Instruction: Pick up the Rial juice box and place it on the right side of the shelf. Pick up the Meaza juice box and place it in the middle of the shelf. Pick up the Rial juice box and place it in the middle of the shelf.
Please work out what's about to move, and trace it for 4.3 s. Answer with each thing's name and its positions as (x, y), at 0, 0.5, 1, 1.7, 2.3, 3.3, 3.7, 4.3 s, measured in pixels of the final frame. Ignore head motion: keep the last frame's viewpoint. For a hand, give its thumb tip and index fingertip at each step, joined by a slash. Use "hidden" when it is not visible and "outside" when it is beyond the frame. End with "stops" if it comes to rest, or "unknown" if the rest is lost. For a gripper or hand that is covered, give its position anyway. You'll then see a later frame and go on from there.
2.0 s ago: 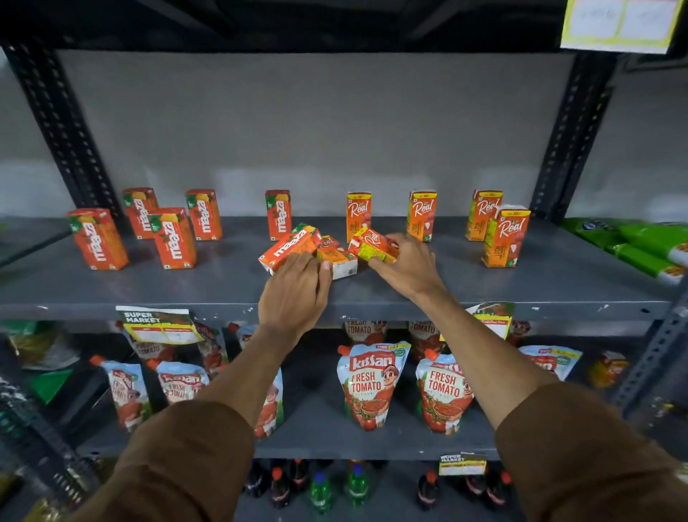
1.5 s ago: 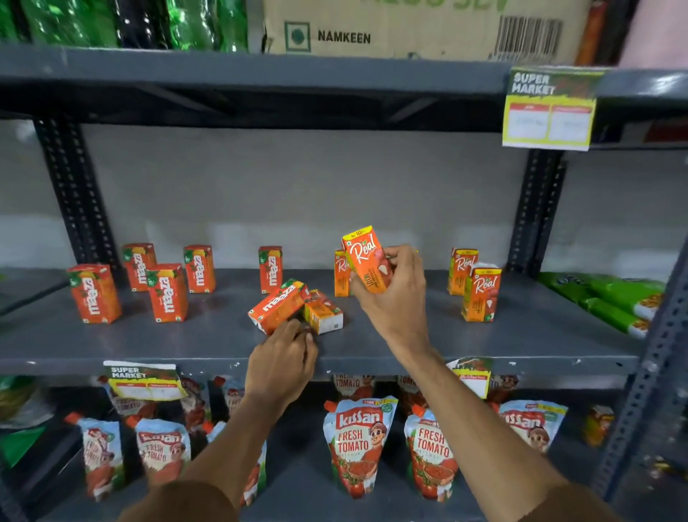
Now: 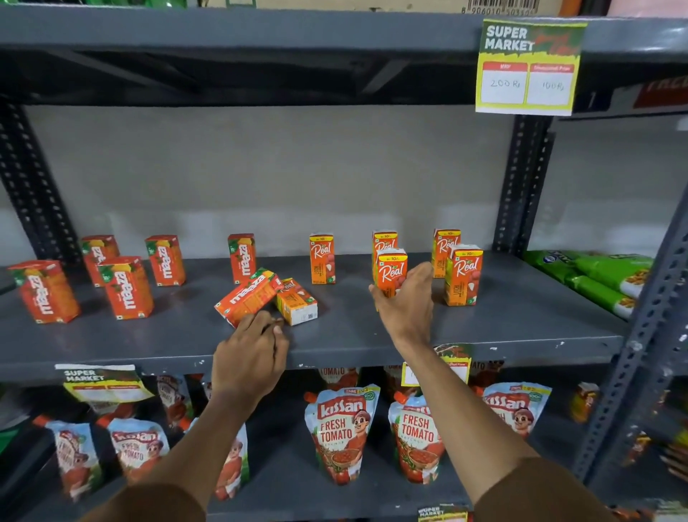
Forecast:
red Maaza juice box: (248, 297) (248, 297) (236, 299) (101, 229) (167, 258) (216, 287) stops
orange Real juice box: (295, 301) (295, 301) (295, 301) (295, 301) (295, 301) (295, 301) (283, 298) (255, 226)
left hand: (275, 326)/(273, 332) (240, 321)/(244, 318) (195, 335)/(204, 318) (196, 341)/(201, 327) (194, 336)/(201, 317) (192, 340)/(203, 330) (260, 331)/(257, 339) (262, 333)/(263, 334)
right hand: (370, 282)/(408, 271) (292, 284)/(324, 265) (237, 299)/(231, 313) (101, 243)/(126, 215) (177, 274)/(186, 251) (235, 293)/(263, 256) (275, 308)/(298, 301) (238, 249)/(285, 235)

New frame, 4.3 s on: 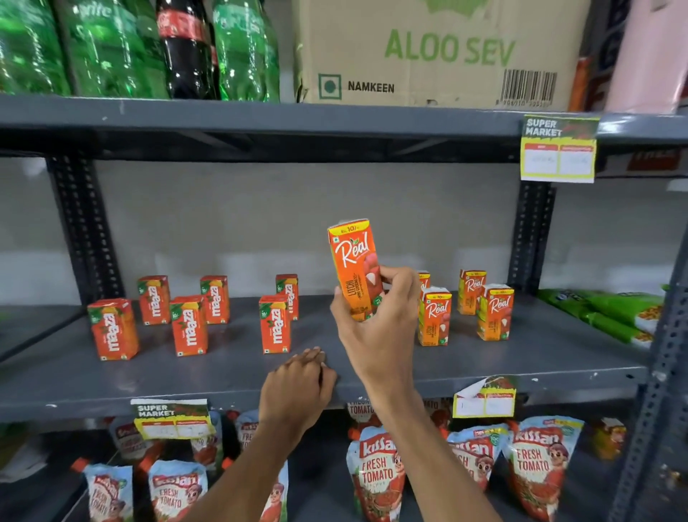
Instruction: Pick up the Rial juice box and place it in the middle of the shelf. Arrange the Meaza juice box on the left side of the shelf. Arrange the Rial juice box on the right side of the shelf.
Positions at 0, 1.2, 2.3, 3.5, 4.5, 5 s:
orange Real juice box: (356, 269) (363, 316) (325, 321) (325, 321) (362, 314) (363, 314)
left hand: (326, 365)/(322, 367) (324, 366)/(322, 361) (134, 334)/(84, 323) (217, 332)/(194, 305) (300, 337)/(264, 319) (299, 336)/(260, 325)
right hand: (336, 288)/(376, 276) (343, 330)/(378, 311) (154, 345)/(210, 319) (222, 325)/(263, 292) (344, 339)/(374, 319) (344, 339)/(376, 317)

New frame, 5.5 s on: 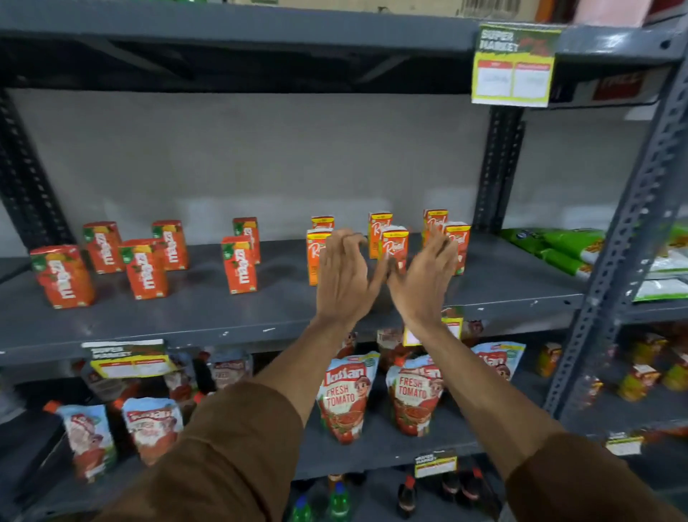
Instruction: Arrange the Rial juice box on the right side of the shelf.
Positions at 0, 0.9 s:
left hand: (384, 255)/(359, 243) (419, 263)/(382, 250)
right hand: (389, 256)/(429, 229) (442, 266)/(466, 252)

